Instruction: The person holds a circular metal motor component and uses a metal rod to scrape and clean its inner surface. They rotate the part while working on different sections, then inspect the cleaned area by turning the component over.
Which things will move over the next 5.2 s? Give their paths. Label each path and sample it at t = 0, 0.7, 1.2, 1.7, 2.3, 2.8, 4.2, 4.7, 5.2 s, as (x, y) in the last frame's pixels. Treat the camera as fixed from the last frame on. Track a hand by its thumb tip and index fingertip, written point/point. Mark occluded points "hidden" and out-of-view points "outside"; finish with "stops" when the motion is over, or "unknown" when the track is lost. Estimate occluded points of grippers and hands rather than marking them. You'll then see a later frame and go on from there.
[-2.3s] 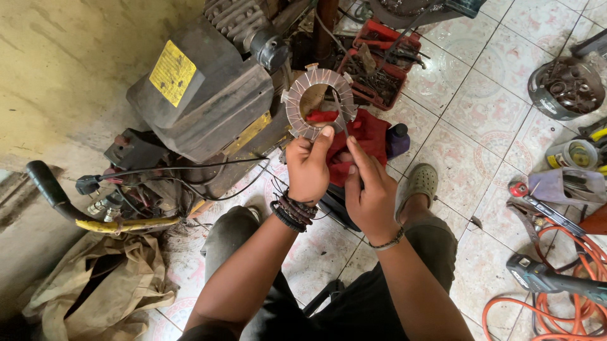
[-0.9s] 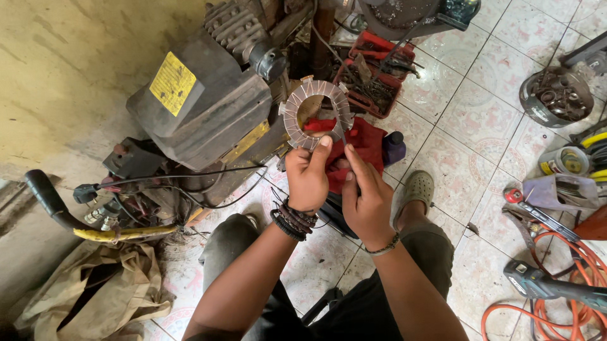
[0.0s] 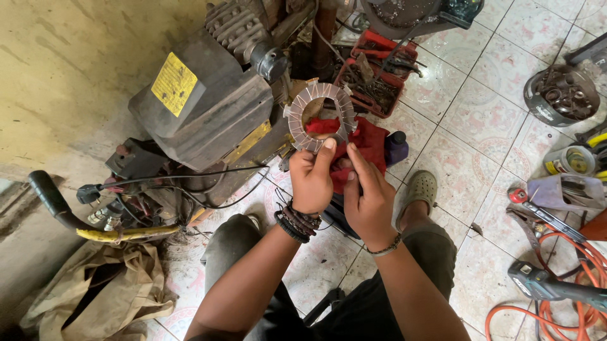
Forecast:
thin metal hacksaw blade: (346, 137) (345, 137) (346, 138) (344, 138) (345, 139) (347, 138) (343, 139) (343, 139) (369, 160)
right hand: (355, 171)/(349, 145) (354, 170)/(346, 145) (354, 171)/(348, 146) (354, 170)/(346, 145) (355, 169)/(348, 145) (356, 169)/(349, 144) (353, 170)/(346, 145) (355, 170)/(348, 146) (370, 168)/(383, 139)

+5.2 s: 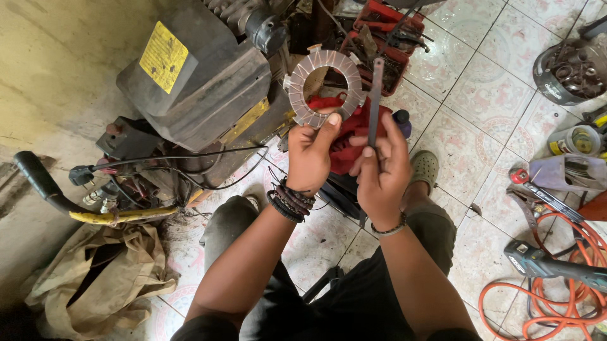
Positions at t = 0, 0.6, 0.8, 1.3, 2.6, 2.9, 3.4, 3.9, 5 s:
ring-shaped metal clutch plate: (324, 87) (363, 119) (340, 124) (332, 123) (315, 116) (318, 116) (310, 113) stops
thin metal hacksaw blade: (372, 138) (393, 144) (379, 146) (376, 147) (344, 148) (345, 147) (341, 147) (342, 147) (350, 148)
left hand: (337, 122)/(341, 144) (350, 125)/(356, 112) (327, 116)/(338, 100) (296, 110)/(342, 109) (266, 96)/(320, 103) (274, 100)/(334, 82) (265, 98)/(324, 76) (272, 98)/(329, 79) (260, 94)/(322, 83)
right hand: (373, 147)/(387, 117) (387, 134)/(376, 136) (367, 140)/(357, 139) (372, 148)/(353, 141) (349, 157)/(332, 174) (346, 156)/(332, 172) (342, 157)/(328, 173) (343, 156)/(330, 172) (351, 156)/(329, 160)

